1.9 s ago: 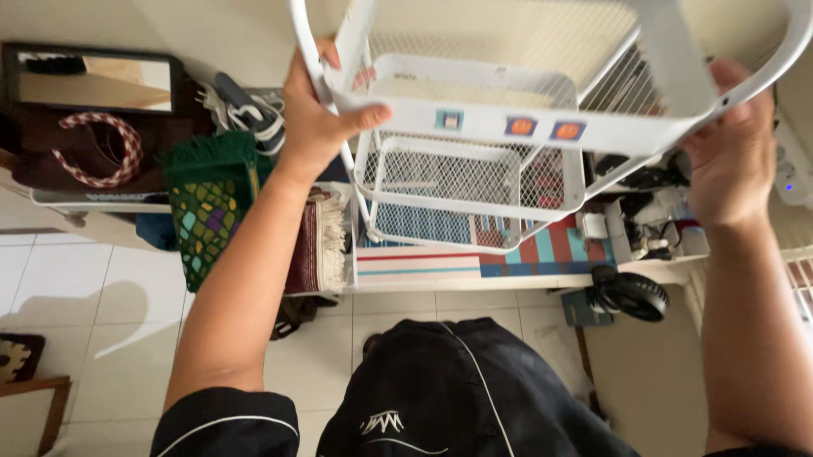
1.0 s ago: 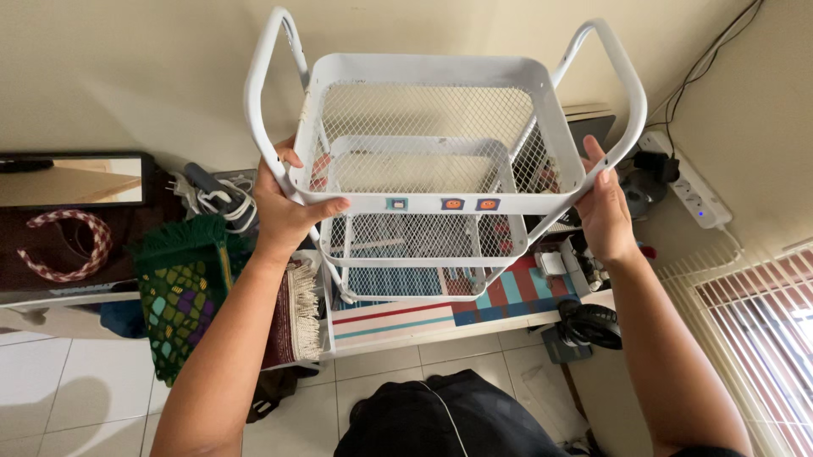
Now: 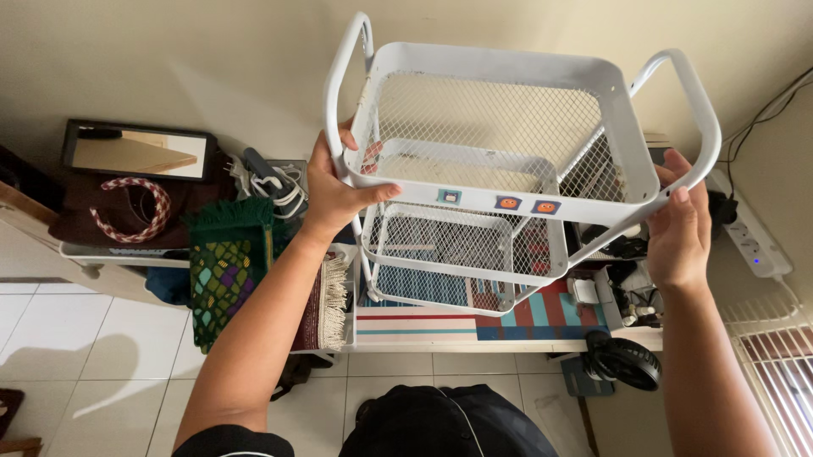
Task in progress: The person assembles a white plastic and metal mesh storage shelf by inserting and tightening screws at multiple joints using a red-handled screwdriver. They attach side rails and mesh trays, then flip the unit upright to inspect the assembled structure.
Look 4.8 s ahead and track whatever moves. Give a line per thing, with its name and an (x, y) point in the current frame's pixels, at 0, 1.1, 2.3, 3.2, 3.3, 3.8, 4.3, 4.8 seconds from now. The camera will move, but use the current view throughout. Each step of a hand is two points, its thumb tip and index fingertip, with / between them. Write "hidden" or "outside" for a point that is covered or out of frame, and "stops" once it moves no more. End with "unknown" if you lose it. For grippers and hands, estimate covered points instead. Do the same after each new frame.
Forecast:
white mesh tray with stickers: (498, 132) (501, 125) (475, 188) (473, 191) (468, 192) (458, 206) (453, 206) (456, 215)
left hand: (393, 186)/(353, 148) (383, 184)/(349, 120) (392, 235)/(380, 232) (399, 243)/(391, 231) (395, 244)/(389, 229) (375, 281)/(367, 272) (377, 343)/(372, 335) (384, 403)/(383, 396)
right hand: (686, 190)/(674, 156) (610, 216)/(619, 186) (541, 254)/(544, 250) (543, 260)/(541, 255) (539, 261)/(540, 254) (543, 272)/(549, 253) (484, 275)/(486, 258) (486, 277)/(488, 266)

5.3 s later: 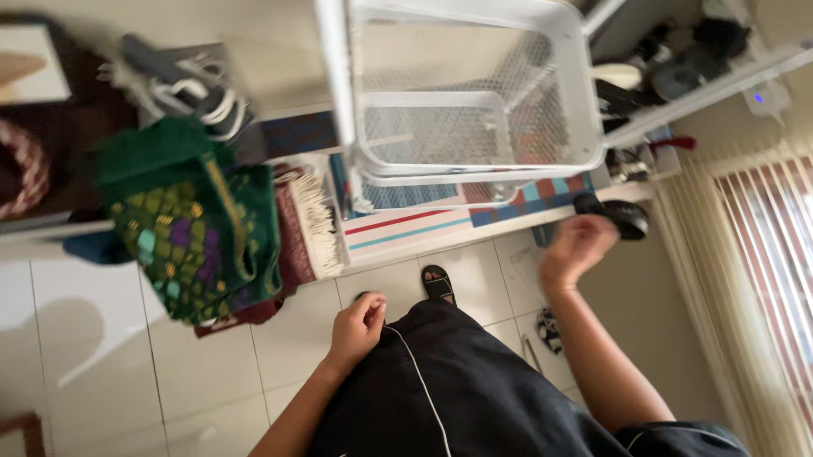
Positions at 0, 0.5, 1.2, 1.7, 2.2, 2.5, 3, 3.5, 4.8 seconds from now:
left hand: (384, 306)/(383, 298) (374, 312)/(395, 299) (345, 328)/(366, 318) (346, 325)/(363, 317) (350, 322)/(366, 316) (360, 317)/(374, 313) (521, 241)/(539, 244) (579, 116)/(572, 98) (617, 241)/(625, 224)
right hand: (574, 221)/(579, 222) (469, 358)/(475, 354) (453, 320)/(459, 316) (459, 328)/(462, 319) (460, 328)/(463, 321) (463, 327)/(465, 319) (505, 267)/(504, 257) (524, 175)/(522, 167) (602, 247)/(597, 254)

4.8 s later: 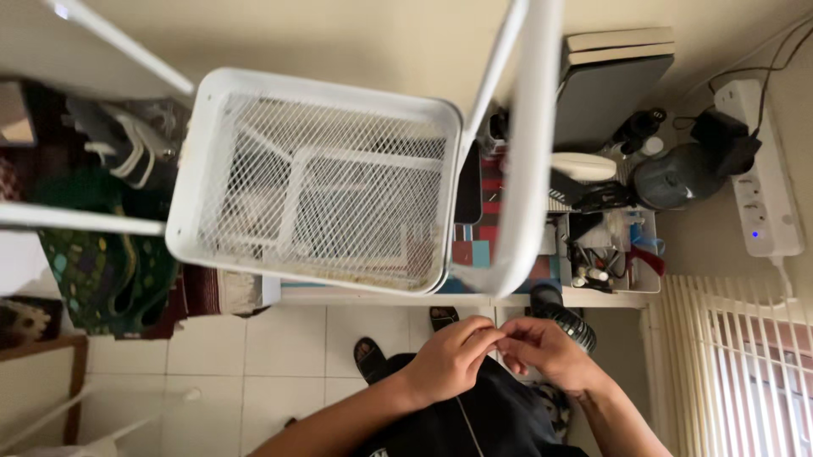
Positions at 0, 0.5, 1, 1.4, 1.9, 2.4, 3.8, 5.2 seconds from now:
small metal screw: (497, 336) (430, 368) (365, 395) (358, 391) (382, 383) hidden (474, 331) (537, 250)
left hand: (493, 348)/(502, 332) (429, 357)/(419, 367) (364, 379)/(367, 389) (357, 378)/(356, 388) (392, 361)/(388, 387) (397, 345)/(396, 359) (467, 320)/(469, 323) (431, 280)/(417, 240)
right hand: (503, 343)/(498, 348) (433, 377)/(439, 374) (371, 405)/(373, 402) (362, 399)/(365, 393) (382, 405)/(377, 399) (398, 390)/(396, 382) (465, 332)/(476, 319) (547, 243)/(559, 222)

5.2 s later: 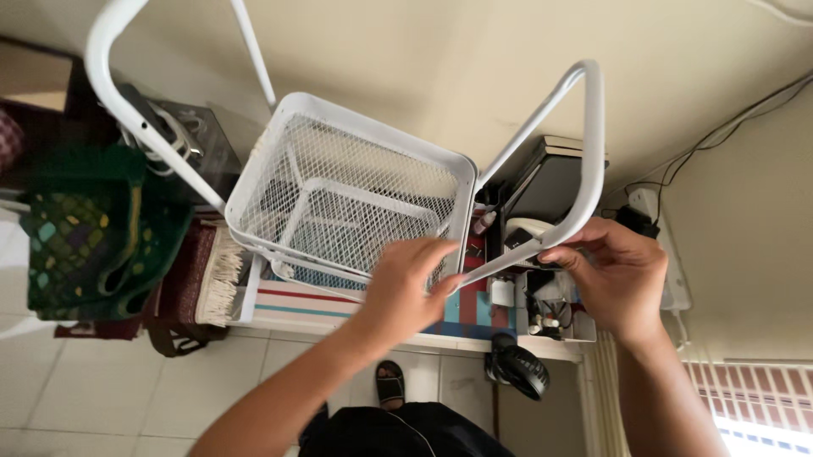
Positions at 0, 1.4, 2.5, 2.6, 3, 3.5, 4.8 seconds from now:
white mesh tray with stickers: (353, 193) (365, 201) (371, 143) (366, 139) (366, 138) (398, 151) (380, 142)
left hand: (464, 277)/(458, 244) (387, 282)/(373, 261) (397, 271)/(364, 262) (395, 268)/(362, 263) (399, 268)/(370, 260) (424, 260)/(399, 247) (531, 266)/(519, 250)
right hand: (551, 248)/(559, 233) (565, 243)/(572, 236) (537, 256)/(543, 248) (537, 261)/(543, 255) (539, 261)/(543, 258) (559, 228)/(546, 210) (535, 254)/(481, 193)

